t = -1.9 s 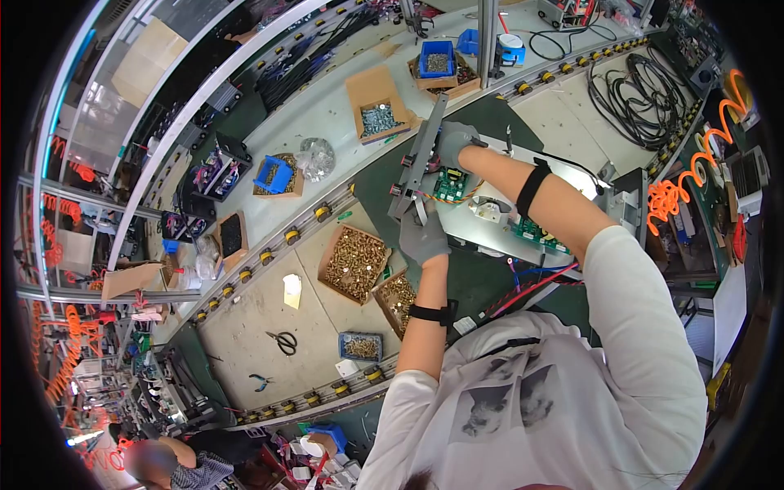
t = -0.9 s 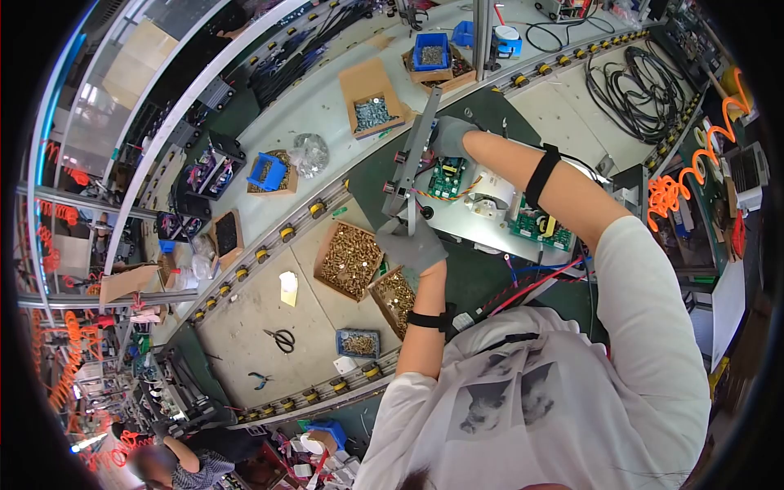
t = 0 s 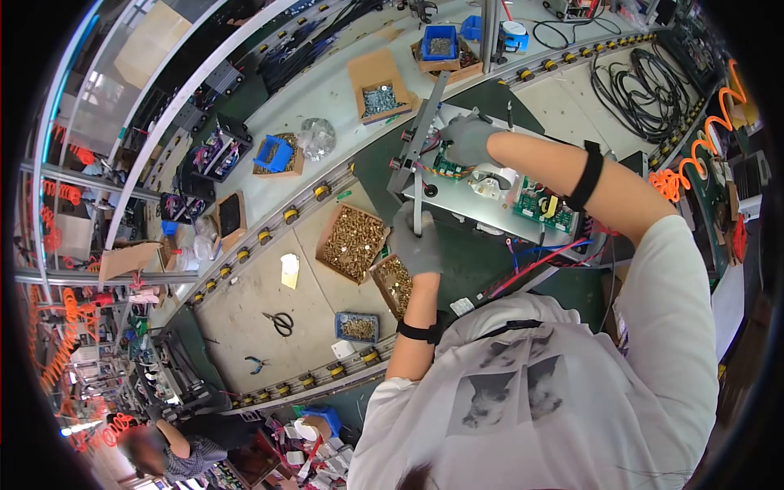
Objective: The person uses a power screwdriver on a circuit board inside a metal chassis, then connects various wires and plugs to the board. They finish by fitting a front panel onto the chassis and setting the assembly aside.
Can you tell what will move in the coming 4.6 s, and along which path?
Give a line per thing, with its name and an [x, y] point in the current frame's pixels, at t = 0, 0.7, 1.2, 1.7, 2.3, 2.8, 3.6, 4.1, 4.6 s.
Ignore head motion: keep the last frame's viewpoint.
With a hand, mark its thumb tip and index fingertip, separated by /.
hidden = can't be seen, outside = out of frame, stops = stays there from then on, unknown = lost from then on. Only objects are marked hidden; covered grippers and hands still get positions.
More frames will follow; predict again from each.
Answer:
left hand: [423, 215]/[407, 205] [451, 233]/[440, 217] [440, 216]/[439, 208] [481, 184]/[479, 179] [482, 170]/[479, 164] [424, 247]/[418, 241] [426, 231]/[425, 221] [436, 202]/[440, 200] [443, 201]/[443, 194]
right hand: [446, 149]/[443, 137] [470, 234]/[456, 215] [467, 199]/[465, 193] [468, 203]/[464, 197] [476, 209]/[467, 199] [474, 210]/[470, 204] [432, 219]/[431, 209] [447, 207]/[438, 190] [452, 208]/[440, 189]

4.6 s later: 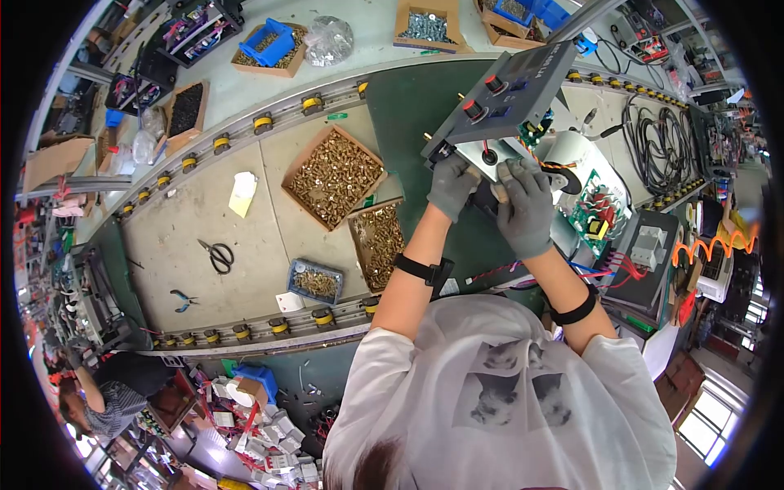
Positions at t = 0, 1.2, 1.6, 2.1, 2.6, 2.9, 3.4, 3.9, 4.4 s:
gray ribbon cable: hidden hidden hidden hidden hidden hidden [510, 162] [478, 180] [480, 171]
left hand: [479, 172]/[482, 164] [489, 167]/[491, 147] [478, 181]/[479, 171] [459, 176]/[459, 170] [498, 165]/[488, 156] [517, 155]/[503, 137] [522, 157]/[512, 142] [493, 164]/[486, 156] [501, 153]/[484, 149]
right hand: [508, 192]/[505, 165] [506, 187]/[505, 165] [508, 187]/[507, 164] [496, 174]/[508, 157] [505, 169]/[508, 172] [514, 169]/[511, 166] [500, 163]/[495, 154] [505, 130]/[519, 127] [516, 117]/[522, 110]

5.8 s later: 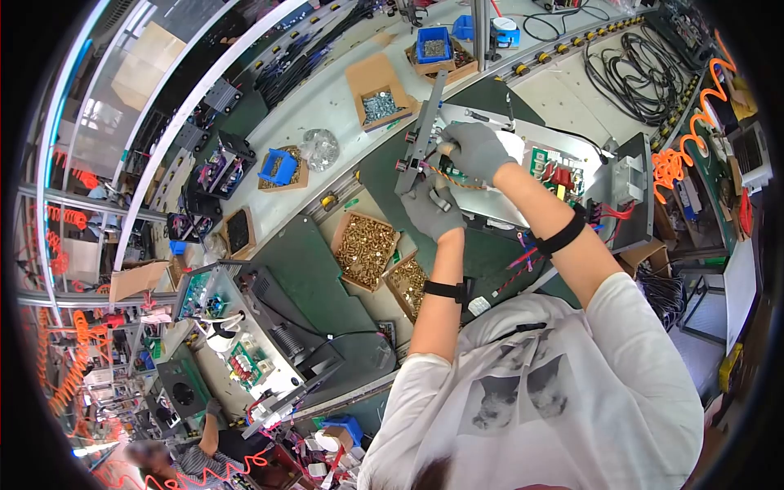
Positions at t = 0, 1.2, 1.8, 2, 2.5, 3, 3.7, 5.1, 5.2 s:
gray ribbon cable: [437, 197] [431, 200] [427, 206] [430, 203] [425, 199] [397, 190] [402, 183] stops
left hand: [441, 182]/[430, 181] [420, 183]/[416, 182] [433, 189]/[428, 190] [434, 179]/[429, 184] [427, 173]/[408, 178] [419, 170]/[399, 168] [419, 170]/[402, 170] stops

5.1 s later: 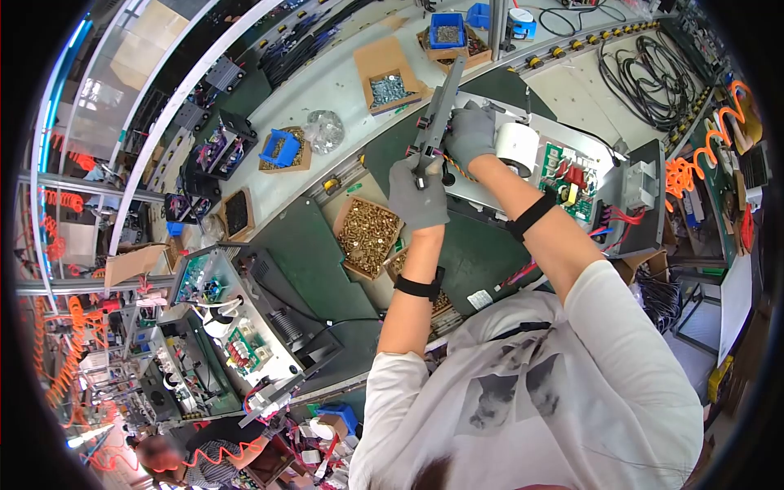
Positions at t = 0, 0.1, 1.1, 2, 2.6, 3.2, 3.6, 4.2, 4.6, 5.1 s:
twisted orange and black wires with white plug: [458, 169] [458, 169] [458, 169] [445, 178] [450, 209] [447, 193] [439, 192] [462, 185] stops
left hand: [433, 161]/[416, 163] [432, 161]/[416, 162] [435, 163]/[416, 165] [438, 184]/[423, 181] [430, 166]/[412, 143] [428, 164]/[416, 141] [428, 163]/[418, 146] [456, 200]/[439, 190] [484, 210]/[477, 201] [481, 212]/[470, 201]
right hand: [450, 133]/[453, 119] [456, 130]/[457, 116] [451, 134]/[458, 114] [451, 162]/[453, 144] [442, 152]/[445, 155] [434, 146]/[431, 150] [426, 141]/[425, 148] [493, 207]/[478, 180] [684, 222]/[679, 189] [676, 158]/[662, 141]

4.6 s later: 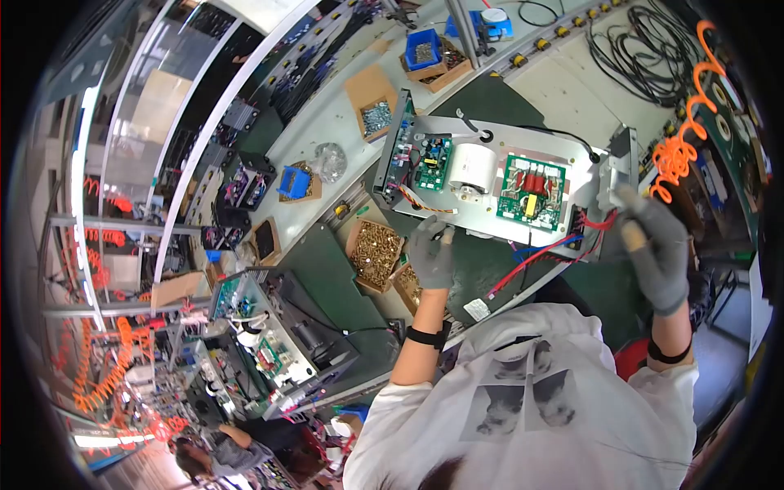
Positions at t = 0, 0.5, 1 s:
right hand: [634, 228]/[623, 190] [629, 150]/[608, 134] [500, 193]/[479, 185]

